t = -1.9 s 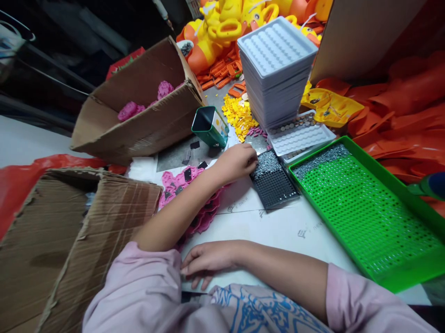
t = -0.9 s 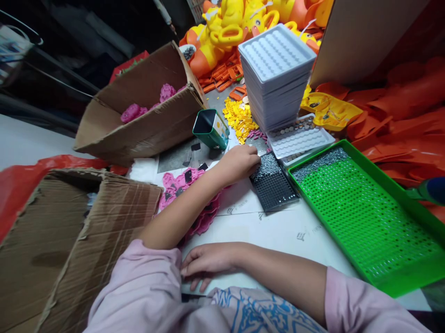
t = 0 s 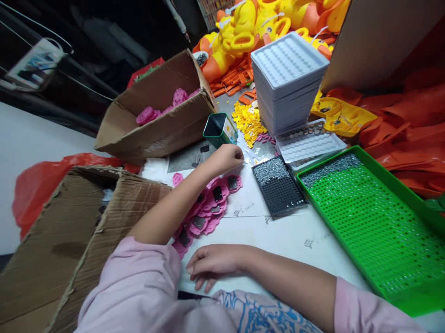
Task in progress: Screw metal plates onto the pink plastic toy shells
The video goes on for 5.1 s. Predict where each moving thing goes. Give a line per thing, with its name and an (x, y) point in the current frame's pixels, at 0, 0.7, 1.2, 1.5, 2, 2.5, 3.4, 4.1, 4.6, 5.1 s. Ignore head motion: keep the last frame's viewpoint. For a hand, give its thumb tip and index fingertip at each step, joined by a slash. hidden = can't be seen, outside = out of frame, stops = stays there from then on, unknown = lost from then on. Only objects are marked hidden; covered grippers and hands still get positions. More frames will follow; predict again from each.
left hand: (240, 161)/(242, 163) (250, 163)/(251, 164) (248, 157)/(252, 160) (258, 168)/(266, 171) (271, 180)/(277, 181) (272, 191)/(277, 192) (247, 173)/(252, 169) (260, 174)/(264, 178) (268, 185)/(271, 192) (260, 167)/(267, 171)

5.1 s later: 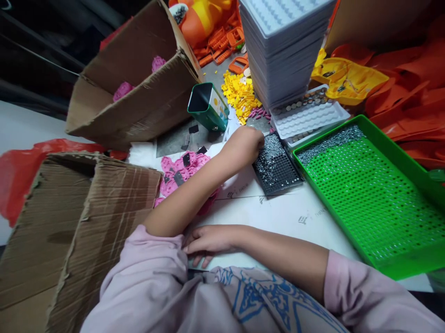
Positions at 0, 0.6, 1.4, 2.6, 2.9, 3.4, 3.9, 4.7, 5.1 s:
bunch of small silver screws: (268, 152) (272, 152) (268, 158) (270, 163) (263, 177) (247, 169) (256, 163) stops
left hand: (253, 146)/(260, 150) (261, 156)/(266, 163) (247, 150)/(252, 154) (260, 179)/(266, 185) (240, 200)/(246, 201) (295, 312)/(298, 301) (276, 271)/(293, 279) (275, 266)/(297, 276) (275, 275)/(299, 282)

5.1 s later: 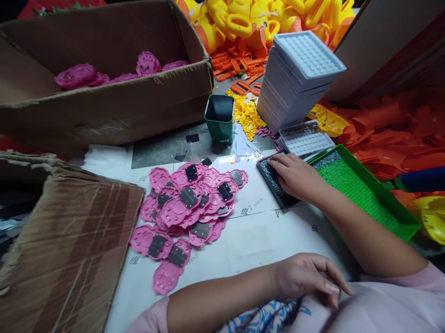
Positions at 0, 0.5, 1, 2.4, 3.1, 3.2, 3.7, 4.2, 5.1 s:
left hand: (332, 290)/(344, 291) (329, 284)/(341, 285) (324, 277)/(339, 282) (324, 278)/(337, 280) (323, 278)/(336, 280) (323, 277)/(337, 280) (323, 277)/(337, 280) (323, 277)/(337, 280) (328, 277)/(338, 278)
right hand: (280, 174)/(268, 163) (276, 174)/(269, 169) (277, 173)/(266, 165) (275, 173)/(264, 165) (271, 175)/(260, 164) (271, 176)/(262, 168) (273, 174)/(262, 162) (272, 174)/(263, 162) (296, 190)/(283, 196)

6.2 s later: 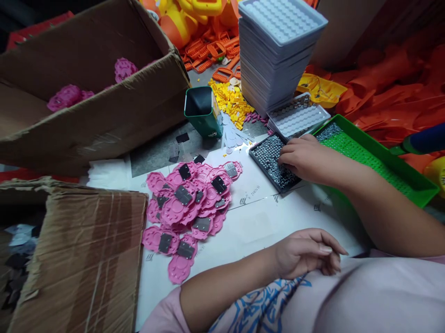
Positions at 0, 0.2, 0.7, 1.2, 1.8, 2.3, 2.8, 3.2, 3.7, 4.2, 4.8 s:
bunch of small silver screws: (274, 161) (273, 160) (280, 161) (279, 159) (281, 164) (279, 164) (283, 158) (283, 154) (282, 162) stops
left hand: (328, 253)/(340, 253) (326, 252)/(340, 253) (317, 220)/(316, 213) (288, 187)/(280, 165) (274, 149)/(275, 147) (273, 150)/(278, 141) (281, 173)/(293, 171) (293, 168)/(295, 163) (281, 171)/(284, 157) (286, 163)/(281, 153) (273, 171)/(272, 172)
right hand: (289, 163)/(284, 168) (290, 169)/(290, 176) (288, 143)/(283, 141) (297, 128)/(295, 135) (303, 124)/(302, 132) (303, 124)/(301, 132) (301, 126)/(300, 133) (301, 126)/(302, 134) (301, 126)/(302, 134) (301, 126)/(303, 134) (301, 129)/(304, 137)

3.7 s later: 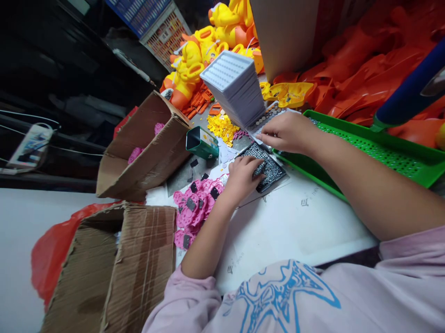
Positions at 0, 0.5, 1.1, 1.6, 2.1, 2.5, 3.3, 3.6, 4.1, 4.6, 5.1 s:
left hand: (264, 175)/(265, 162) (268, 166)/(264, 158) (257, 176)/(260, 176) (265, 167)/(266, 158) (269, 180)/(263, 167) (269, 163)/(267, 157) (259, 173)/(273, 165) (255, 179)/(268, 180) (267, 181)/(264, 164) (267, 170)/(271, 165) (262, 183)/(260, 172)

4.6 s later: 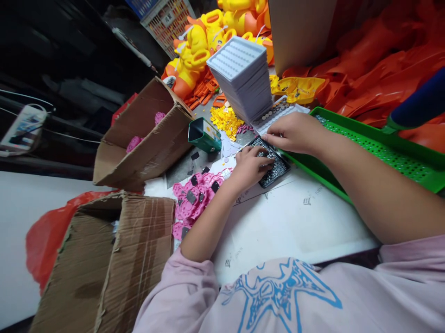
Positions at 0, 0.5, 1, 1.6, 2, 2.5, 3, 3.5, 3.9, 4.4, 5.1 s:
left hand: (271, 167)/(275, 161) (265, 179)/(264, 168) (272, 170)/(270, 156) (262, 174)/(275, 171) (260, 171)/(267, 159) (265, 157)/(264, 153) (271, 178)/(273, 175) (281, 166)/(278, 157) (271, 157)/(271, 152) (282, 169)/(281, 164) (272, 164)/(274, 161)

